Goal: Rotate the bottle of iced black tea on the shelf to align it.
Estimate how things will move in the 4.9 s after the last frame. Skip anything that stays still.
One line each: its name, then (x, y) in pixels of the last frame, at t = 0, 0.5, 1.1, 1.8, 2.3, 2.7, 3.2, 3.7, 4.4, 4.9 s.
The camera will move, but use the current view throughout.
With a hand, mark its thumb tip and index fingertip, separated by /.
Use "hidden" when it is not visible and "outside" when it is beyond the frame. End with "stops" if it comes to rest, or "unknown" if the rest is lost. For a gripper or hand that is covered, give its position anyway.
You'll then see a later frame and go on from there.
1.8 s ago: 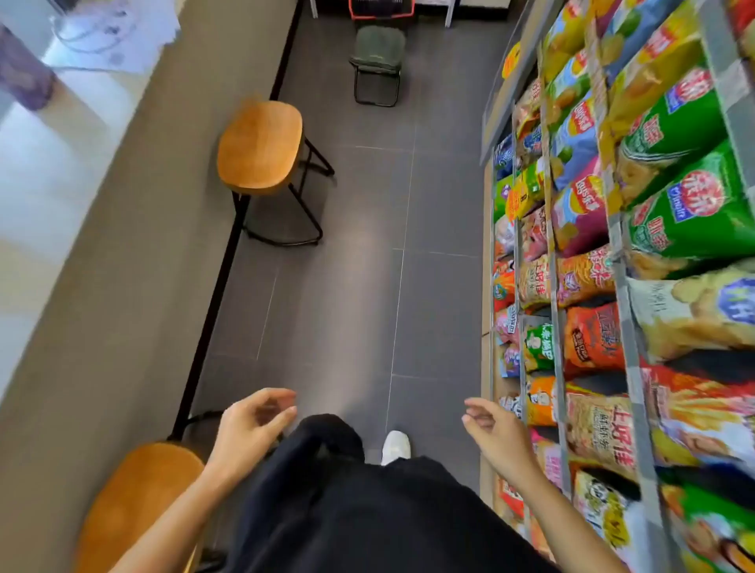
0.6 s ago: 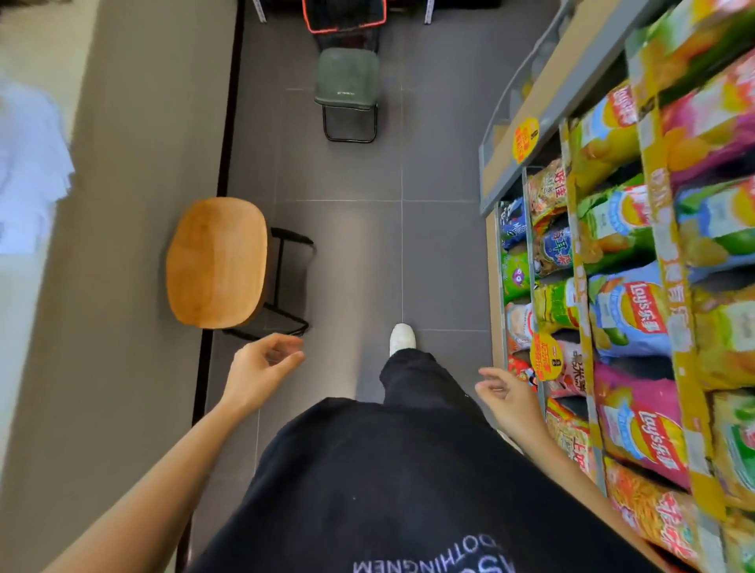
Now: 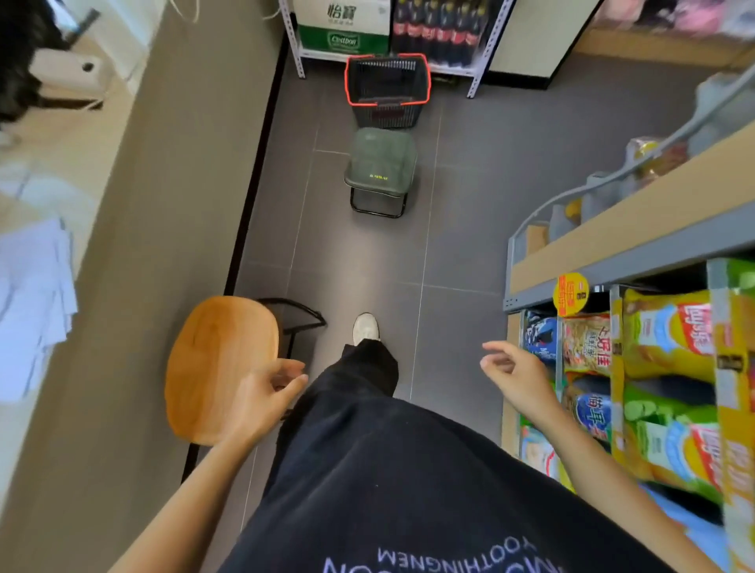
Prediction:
yellow-capped iced tea bottle: hidden outside outside outside outside outside outside (415, 27) stops
left hand: (304, 375)/(305, 370) (323, 178)/(324, 175) (314, 25)/(316, 19) outside outside outside outside outside (409, 8)/outside (402, 19)/(406, 1)
right hand: (484, 362)/(482, 348) (486, 228)/(485, 221) (461, 14)/(458, 12) outside outside outside outside (407, 35)/(411, 24) (418, 36)/(415, 31) (430, 41)/(429, 40)

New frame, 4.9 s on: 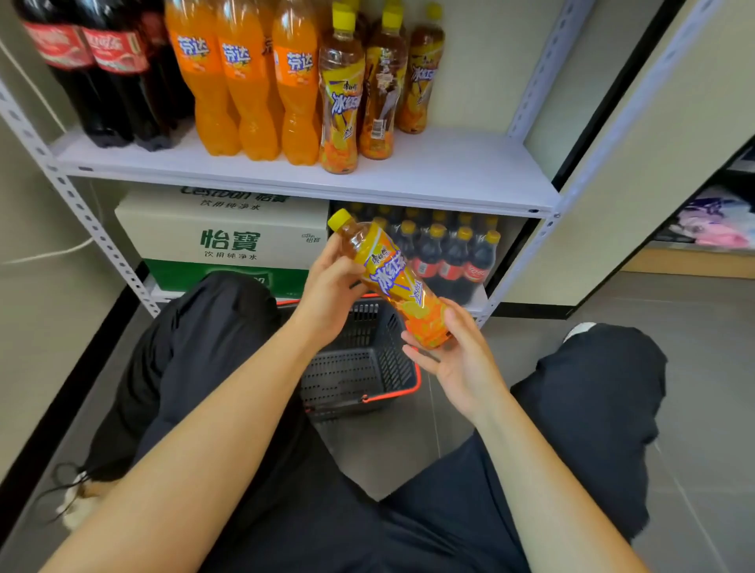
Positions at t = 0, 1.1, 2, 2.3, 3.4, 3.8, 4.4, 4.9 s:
yellow-capped iced tea bottle: (394, 280) (385, 255) (376, 239) (369, 255) (393, 247) (388, 247) (392, 243) (396, 240)
left hand: (366, 271)/(373, 235) (368, 183)/(378, 168) (348, 192)/(355, 178) (354, 198)/(357, 193) (373, 254)/(384, 234) (373, 263)/(383, 231) (373, 287)/(378, 252) (365, 292)/(376, 249)
right hand: (442, 313)/(432, 305) (371, 275)/(386, 226) (372, 253)/(376, 230) (364, 268)/(369, 244) (403, 246)/(391, 255) (404, 245)/(390, 257) (393, 256)/(402, 252) (438, 215)/(436, 205)

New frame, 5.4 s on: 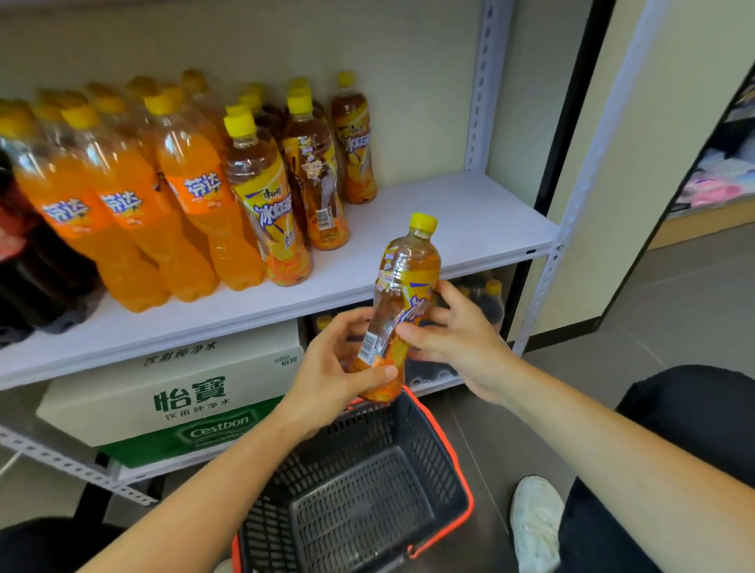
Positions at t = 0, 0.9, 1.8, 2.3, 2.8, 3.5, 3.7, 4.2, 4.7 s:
yellow-capped iced tea bottle: (399, 307) (456, 157) (472, 122) stops
yellow-capped iced tea bottle: (315, 174) (340, 172) (378, 166) (386, 168) (402, 225) (396, 260) (400, 268) (405, 285) (407, 317)
left hand: (397, 372)/(380, 315) (368, 233)/(326, 198) (394, 216)/(372, 191) (392, 220)/(379, 194) (397, 280)/(384, 240) (378, 310)/(382, 292) (396, 330)/(376, 293) (407, 338)/(397, 315) (360, 299)/(359, 271)
right hand: (397, 329)/(404, 288) (438, 192)/(468, 139) (452, 162)/(480, 153) (426, 179)/(429, 170) (426, 202)/(418, 206) (421, 218)/(404, 232) (420, 227)/(408, 232) (398, 263)/(395, 243) (386, 337)/(378, 278)

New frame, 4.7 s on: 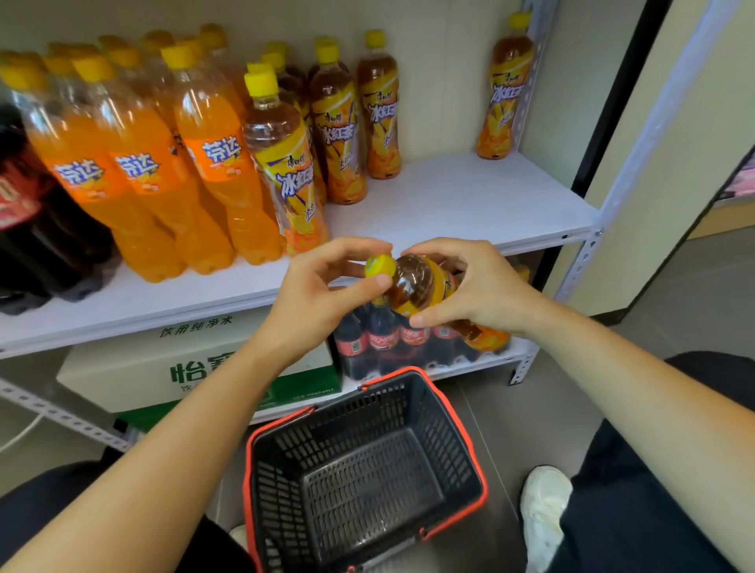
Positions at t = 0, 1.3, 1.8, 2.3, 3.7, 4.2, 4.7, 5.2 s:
yellow-capped iced tea bottle: (436, 301) (427, 274) (435, 248) (415, 245) (383, 269) (380, 285) (449, 151) (498, 132)
yellow-capped iced tea bottle: (287, 168) (287, 168) (287, 168) (287, 168) (287, 168) (287, 168) (290, 172) (365, 157)
left hand: (386, 280)/(386, 249) (408, 323)/(406, 282) (400, 292)/(402, 264) (376, 261)/(378, 230) (386, 266)/(390, 259) (349, 239)/(350, 209) (316, 224)/(275, 196) (385, 214)/(356, 190)
right hand: (411, 321)/(404, 258) (434, 239)/(423, 228) (428, 262)/(430, 231) (438, 244)/(422, 246) (386, 315)/(391, 269) (390, 330)/(394, 280) (437, 208)/(446, 178) (477, 176)/(496, 152)

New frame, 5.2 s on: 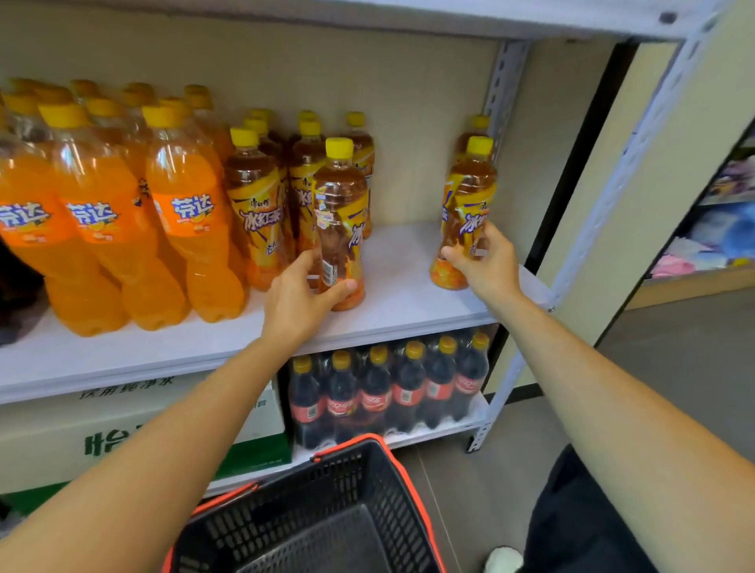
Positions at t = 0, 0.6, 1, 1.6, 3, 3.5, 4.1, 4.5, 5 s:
yellow-capped iced tea bottle: (465, 215) (480, 188) stops
yellow-capped iced tea bottle: (340, 225) (352, 222) (364, 234) (367, 278) (333, 301) (342, 295) (351, 315) (366, 332) (374, 356)
left hand: (356, 280)/(327, 253) (363, 275)/(350, 250) (360, 283)/(367, 266) (354, 279)/(348, 247) (323, 257)/(319, 249) (327, 257)/(316, 229) (335, 277)/(328, 239) (353, 298)/(352, 251) (336, 333)/(335, 333)
right hand: (444, 250)/(461, 229) (456, 231)/(481, 222) (387, 260)/(381, 254) (381, 286)/(380, 263) (339, 366)/(362, 308) (349, 352)/(371, 305) (346, 362)/(359, 312) (351, 348)/(357, 291) (367, 396)/(362, 320)

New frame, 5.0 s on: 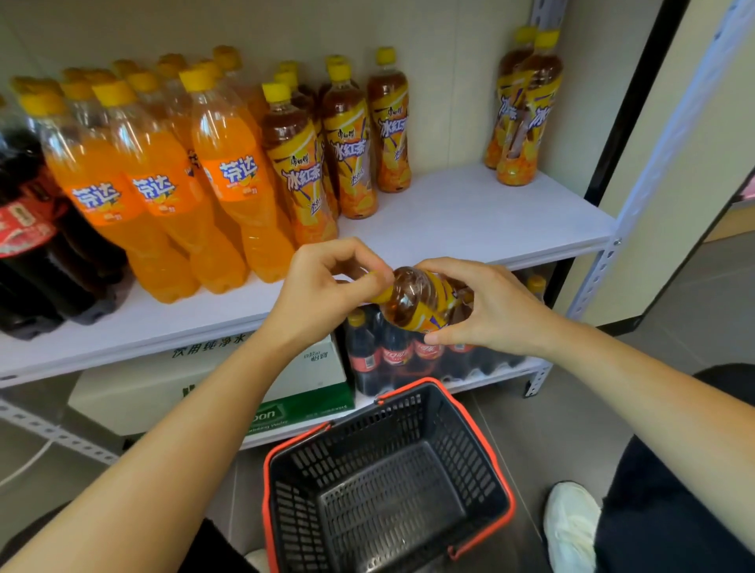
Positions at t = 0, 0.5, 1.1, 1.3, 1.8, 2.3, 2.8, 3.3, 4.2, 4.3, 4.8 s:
yellow-capped iced tea bottle: (427, 300) (435, 313) (436, 282) (450, 259) (434, 249) (423, 252) (431, 237) (485, 158) (508, 153) (526, 144) (561, 122)
yellow-capped iced tea bottle: (298, 168) (298, 168) (298, 168) (298, 168) (298, 168) (298, 168) (298, 168) (298, 168) (314, 163) (334, 170) (404, 162)
left hand: (388, 280)/(387, 280) (388, 271)/(388, 239) (395, 281)/(400, 255) (421, 345)/(424, 272) (401, 264)/(407, 236) (388, 257)/(398, 226) (417, 303)/(403, 251) (370, 240)/(350, 202) (348, 213)/(296, 187) (360, 211)/(326, 193) (415, 213)/(398, 188)
right hand: (423, 339)/(412, 267) (423, 328)/(413, 273) (436, 268)/(423, 252) (455, 231)/(439, 237) (448, 250)/(426, 251) (443, 243)/(423, 255) (433, 267)/(438, 231) (471, 203)/(508, 137) (487, 204)/(509, 177) (502, 194)/(527, 171) (530, 175)/(556, 167)

